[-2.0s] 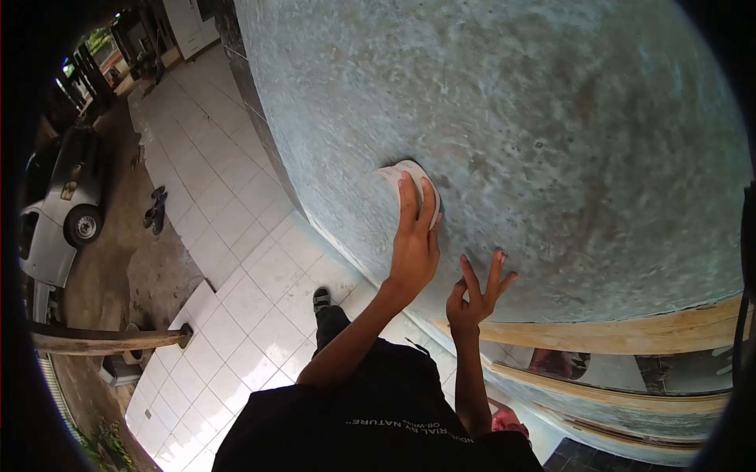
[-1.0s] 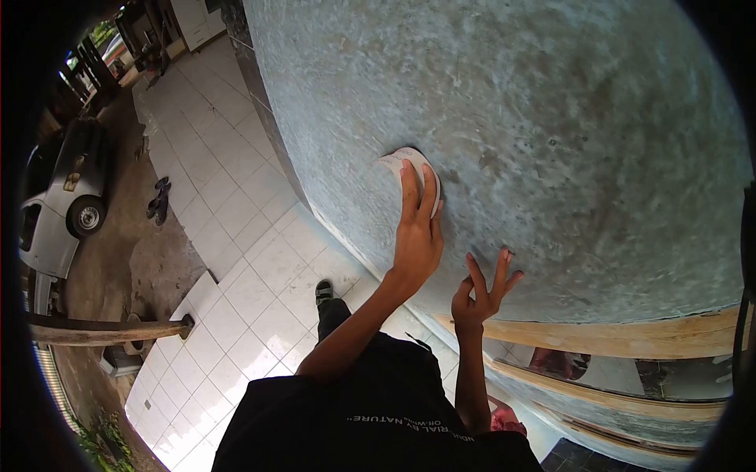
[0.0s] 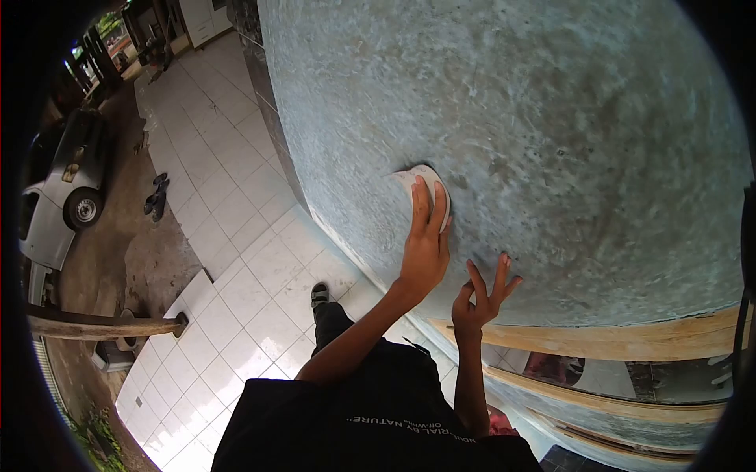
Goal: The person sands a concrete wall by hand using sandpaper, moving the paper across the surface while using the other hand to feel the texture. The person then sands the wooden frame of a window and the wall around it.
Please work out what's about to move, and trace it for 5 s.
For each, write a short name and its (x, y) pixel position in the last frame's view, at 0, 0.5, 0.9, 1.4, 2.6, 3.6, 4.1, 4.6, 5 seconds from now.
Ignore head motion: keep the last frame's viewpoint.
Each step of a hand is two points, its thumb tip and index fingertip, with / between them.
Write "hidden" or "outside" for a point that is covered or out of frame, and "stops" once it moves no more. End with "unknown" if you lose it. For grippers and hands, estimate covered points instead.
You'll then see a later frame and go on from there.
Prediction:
sheet of sandpaper: (423, 185) (428, 196) (426, 172) (439, 193) (392, 238) (418, 255) (426, 259) (438, 267) (437, 270)
left hand: (447, 222)/(440, 182) (453, 231)/(447, 195) (454, 214)/(446, 173) (461, 226)/(459, 186) (417, 237)/(398, 227) (453, 262)/(427, 249) (453, 286)/(433, 254) (430, 234)/(424, 235) (443, 257)/(429, 265)

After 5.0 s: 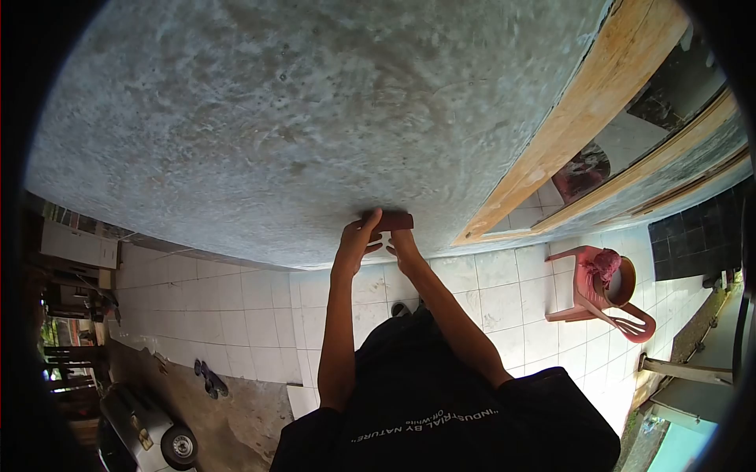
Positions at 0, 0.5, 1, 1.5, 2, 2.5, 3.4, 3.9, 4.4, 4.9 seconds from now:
sheet of sandpaper: (389, 221) (392, 224) (454, 221) (468, 217) (471, 220) (483, 213) (467, 177) (499, 163) (465, 149) (507, 141)
left hand: (376, 210)/(381, 224) (384, 225)/(375, 221) (288, 211)/(287, 213) (265, 210)/(282, 217) (269, 211)/(279, 215) (275, 201)/(282, 206) (292, 195)/(282, 206) (284, 174)/(225, 195) (350, 67)/outside outside
right hand: (387, 215)/(383, 214) (381, 236)/(379, 225) (432, 228)/(445, 216) (443, 211)/(466, 212) (451, 213)/(470, 215) (461, 208)/(475, 204) (416, 186)/(471, 176) (442, 171)/(506, 159) (413, 164)/(467, 135) (450, 150)/(506, 129)

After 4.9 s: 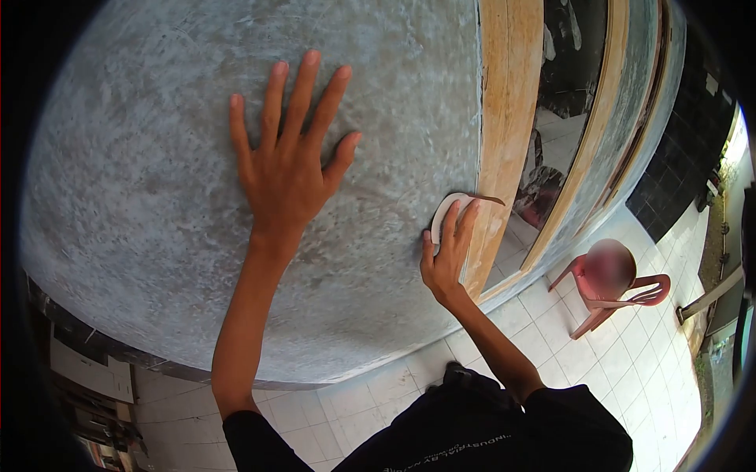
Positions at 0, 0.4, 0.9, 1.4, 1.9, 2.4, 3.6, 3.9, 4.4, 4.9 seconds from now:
sheet of sandpaper: (457, 211) (443, 218) (480, 233) (441, 252) (475, 258) (451, 271) (468, 272) (463, 279) (465, 294) (463, 293)
left hand: (355, 130)/(345, 74) (328, 129)/(304, 76) (369, 184)/(361, 134) (439, 220)/(465, 189) (423, 239)/(448, 212) (431, 245)/(457, 221) (441, 257)/(464, 240) (449, 261)/(470, 243) unknown
right hand: (421, 235)/(454, 204) (418, 244)/(431, 212) (449, 246)/(472, 226) (420, 270)/(437, 246) (453, 263)/(465, 250) (432, 275)/(442, 264) (462, 271)/(461, 268) (458, 277)/(451, 275) (461, 285)/(455, 286) (461, 285)/(452, 287)

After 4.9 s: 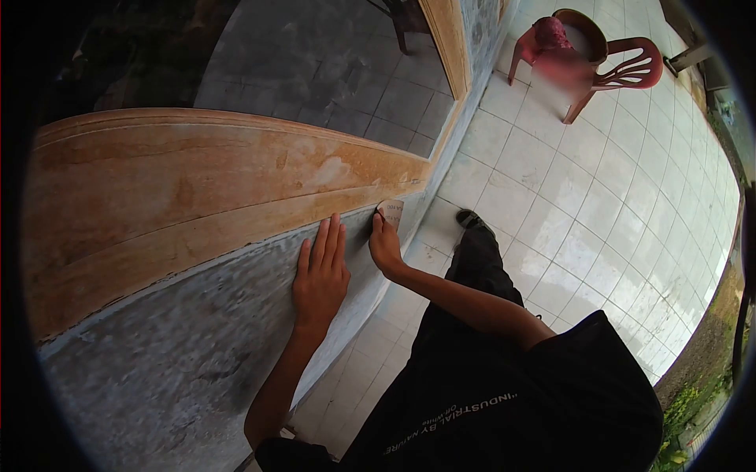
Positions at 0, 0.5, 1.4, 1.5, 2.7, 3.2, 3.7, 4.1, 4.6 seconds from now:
sheet of sandpaper: (390, 214) (383, 215) (385, 219) (386, 221) (379, 229) (372, 250) (365, 268) (369, 261) (386, 233)
right hand: (378, 213)/(375, 211) (372, 217)/(365, 222) (374, 228)/(374, 220) (374, 230)/(375, 218) (357, 250)/(369, 227) (355, 268)/(365, 244) (348, 287)/(356, 265) (351, 279)/(360, 256) (368, 247)/(377, 225)

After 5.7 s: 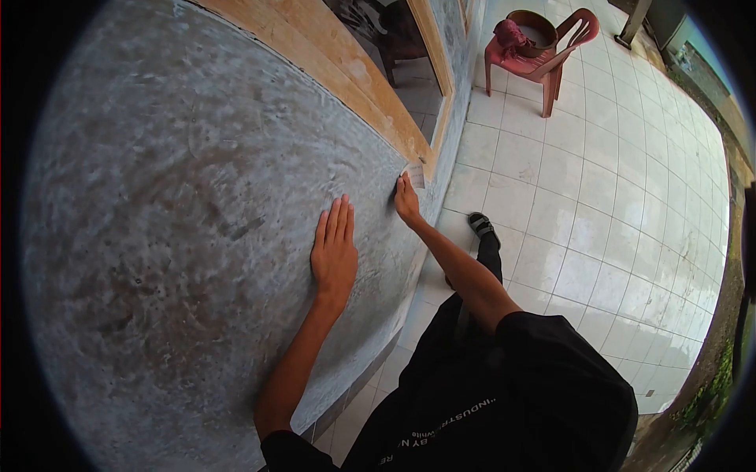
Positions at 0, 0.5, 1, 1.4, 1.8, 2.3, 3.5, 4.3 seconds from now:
sheet of sandpaper: (413, 176) (415, 167) (405, 188) (402, 194) (402, 193) (414, 181) stops
left hand: (342, 241)/(347, 204) (346, 240)/(349, 205) (350, 240)/(349, 206) (360, 234)/(358, 198) (371, 213)/(368, 178) (373, 213)/(371, 178) (375, 212)/(373, 179) (378, 206)/(377, 172)
right hand: (400, 178)/(404, 171) (405, 164)/(406, 164) (392, 195)/(396, 187) (390, 201)/(394, 191) (390, 200)/(394, 192) (403, 182)/(406, 179) stops

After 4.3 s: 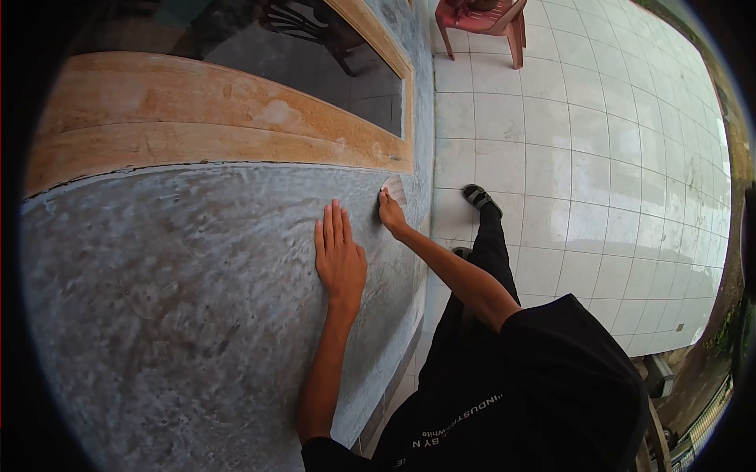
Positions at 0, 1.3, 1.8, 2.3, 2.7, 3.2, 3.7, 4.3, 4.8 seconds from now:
sheet of sandpaper: (393, 190) (330, 222) (304, 241) (255, 237) (214, 237) (151, 238) (75, 302) (128, 350) (188, 364)
left hand: (354, 242)/(341, 209) (288, 289)/(246, 256) (246, 328)/(206, 305) (216, 376)/(167, 370) (201, 429)/(164, 435) (208, 429)/(173, 436) (211, 442)/(178, 451) (212, 447)/(180, 457) (200, 455)/(169, 459)
right hand: (380, 192)/(383, 190) (323, 256)/(323, 224) (302, 278)/(293, 246) (263, 275)/(245, 239) unknown

